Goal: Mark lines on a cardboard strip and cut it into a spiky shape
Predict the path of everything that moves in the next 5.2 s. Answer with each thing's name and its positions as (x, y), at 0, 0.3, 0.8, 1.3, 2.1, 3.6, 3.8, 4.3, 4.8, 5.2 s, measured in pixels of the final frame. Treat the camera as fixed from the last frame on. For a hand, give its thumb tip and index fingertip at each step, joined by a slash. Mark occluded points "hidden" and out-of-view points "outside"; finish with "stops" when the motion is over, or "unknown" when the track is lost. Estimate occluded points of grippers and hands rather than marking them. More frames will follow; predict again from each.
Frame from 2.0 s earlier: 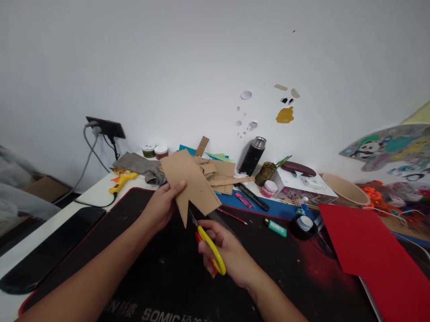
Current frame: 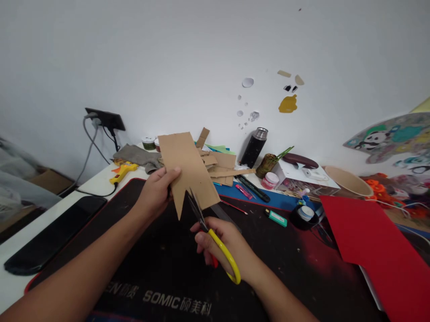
notched brown cardboard strip: (187, 170) (194, 174) (197, 176) (197, 175) (195, 174) (193, 171) (194, 171) (191, 170) (173, 156) (176, 158)
left hand: (185, 169)/(181, 175) (195, 175)/(188, 183) (198, 177)/(191, 187) (200, 179)/(189, 189) (196, 176)/(188, 183) (194, 175)/(187, 180) (195, 176)/(187, 182) (192, 175)/(186, 182) (175, 160)/(165, 172) (182, 164)/(172, 175)
right hand: (189, 234)/(190, 233) (191, 230)/(191, 232) (192, 229)/(194, 233) (193, 227)/(196, 232) (191, 229)/(196, 232) (194, 224)/(198, 231) (193, 225)/(199, 233) (191, 228)/(196, 232) (188, 235)/(191, 239) (190, 229)/(196, 232)

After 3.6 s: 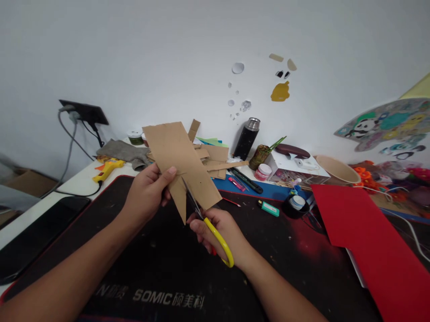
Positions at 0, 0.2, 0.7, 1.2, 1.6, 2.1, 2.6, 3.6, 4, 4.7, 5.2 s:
notched brown cardboard strip: (181, 165) (182, 165) (179, 164) (157, 150) (161, 151) (161, 152) (166, 156) (154, 149) (157, 152) (169, 159) (172, 160)
left hand: (182, 169)/(175, 175) (183, 170)/(175, 176) (180, 169)/(174, 176) (160, 153)/(150, 167) (168, 158)/(158, 170) (167, 161)/(158, 173) (171, 168)/(165, 176) (163, 158)/(156, 170) (165, 159)/(158, 170) (170, 162)/(161, 171) (173, 165)/(166, 172)
right hand: (183, 221)/(189, 226) (181, 222)/(190, 229) (180, 225)/(187, 228) (176, 232)/(182, 235) (177, 226)/(186, 228) (177, 228)/(186, 229) (181, 222)/(191, 227) (180, 227)/(190, 231) (181, 225)/(190, 229) (178, 228)/(189, 231) (180, 226)/(190, 229)

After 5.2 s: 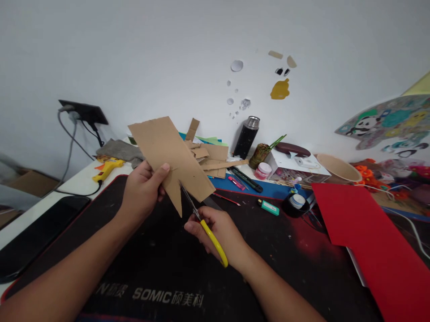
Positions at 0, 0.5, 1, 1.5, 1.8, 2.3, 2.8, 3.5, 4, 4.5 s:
notched brown cardboard strip: (171, 159) (175, 163) (152, 149) (172, 161) (177, 163) (167, 156) (176, 163) (170, 158) (151, 156) (165, 159)
red and yellow handled scissors: (202, 222) (202, 223) (198, 227) (201, 224) (200, 224) (200, 222) (201, 222) (196, 228) (181, 240) (180, 257)
left hand: (171, 164)/(165, 171) (176, 166)/(167, 172) (154, 156)/(145, 164) (171, 162)/(159, 174) (175, 165)/(159, 181) (165, 158)/(152, 170) (173, 165)/(163, 176) (161, 164)/(154, 172) (161, 170)/(154, 164) (159, 159)/(159, 165)
right hand: (179, 225)/(189, 228) (182, 225)/(196, 233) (180, 231)/(190, 235) (182, 227)/(189, 231) (181, 225)/(189, 230) (180, 225)/(188, 230) (180, 225)/(189, 229) (174, 237)/(185, 234) (176, 258)/(182, 237) (179, 252)/(178, 244)

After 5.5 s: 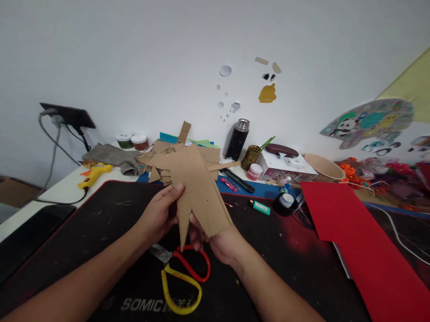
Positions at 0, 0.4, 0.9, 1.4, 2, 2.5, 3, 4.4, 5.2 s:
notched brown cardboard strip: (198, 191) (193, 186) (195, 183) (195, 183) (195, 184) (196, 185) (195, 183) (173, 170) (151, 162)
left hand: (191, 185)/(188, 193) (191, 186)/(186, 194) (193, 187)/(189, 192) (194, 187)/(189, 193) (194, 187)/(189, 197) (194, 187)/(189, 197) (194, 188)/(189, 197) (178, 177)/(178, 186) (158, 166)/(154, 165)
right hand: (189, 214)/(186, 223) (195, 209)/(197, 220) (200, 206)/(187, 220) (199, 207)/(188, 218) (199, 207)/(188, 219) (199, 206)/(189, 221) (200, 208)/(189, 221) (203, 194)/(203, 206) (175, 286)/(179, 261)

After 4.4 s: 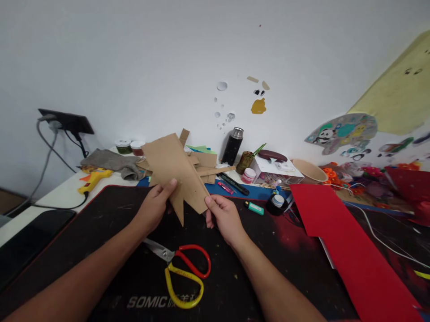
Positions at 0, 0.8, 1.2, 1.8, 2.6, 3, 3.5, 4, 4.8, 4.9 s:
notched brown cardboard strip: (176, 174) (155, 167) (145, 163) (148, 166) (139, 159) (178, 180) (185, 185) (139, 161) stops
red and yellow handled scissors: (173, 260) (172, 260) (177, 244) (176, 243) (190, 212) (208, 196) (211, 215) (205, 210) (193, 225) (193, 225)
left hand: (181, 180)/(179, 189) (161, 171)/(157, 170) (153, 168)/(148, 166) (157, 168)/(151, 168) (145, 165)/(143, 162) (179, 181)/(183, 181) (187, 185)/(189, 188) (148, 166)/(144, 163) (144, 164)/(138, 166) (146, 164)/(142, 168)
right hand: (204, 195)/(203, 207) (178, 284)/(181, 260) (187, 246)/(183, 241) (174, 266)/(177, 242) (186, 217)/(189, 214) (212, 195)/(203, 198) (209, 197)/(192, 219) (213, 199)/(186, 204) (179, 226)/(174, 226) (177, 227)/(174, 227)

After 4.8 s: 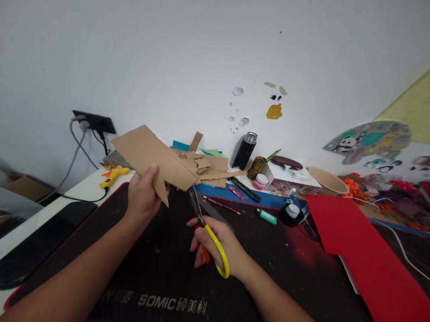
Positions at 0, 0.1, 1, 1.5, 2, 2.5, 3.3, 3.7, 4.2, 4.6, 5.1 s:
notched brown cardboard strip: (155, 160) (157, 161) (160, 161) (162, 162) (162, 162) (163, 162) (162, 162) (161, 162) (161, 162) (162, 162) (164, 166)
left hand: (161, 164)/(156, 166) (162, 165)/(159, 168) (166, 168)/(165, 169) (168, 169)/(167, 173) (168, 168)/(165, 171) (169, 169)/(166, 171) (169, 168)/(167, 172) (169, 169)/(167, 174) (170, 170)/(167, 173) (172, 170)/(168, 174) (172, 172)/(170, 176)
right hand: (192, 228)/(185, 227) (190, 229)/(185, 228) (187, 232)/(185, 230) (187, 231)/(185, 230) (185, 231)/(185, 230) (186, 231)/(184, 230) (186, 231)/(185, 230) (185, 230)/(186, 233) (185, 230)/(191, 238) stops

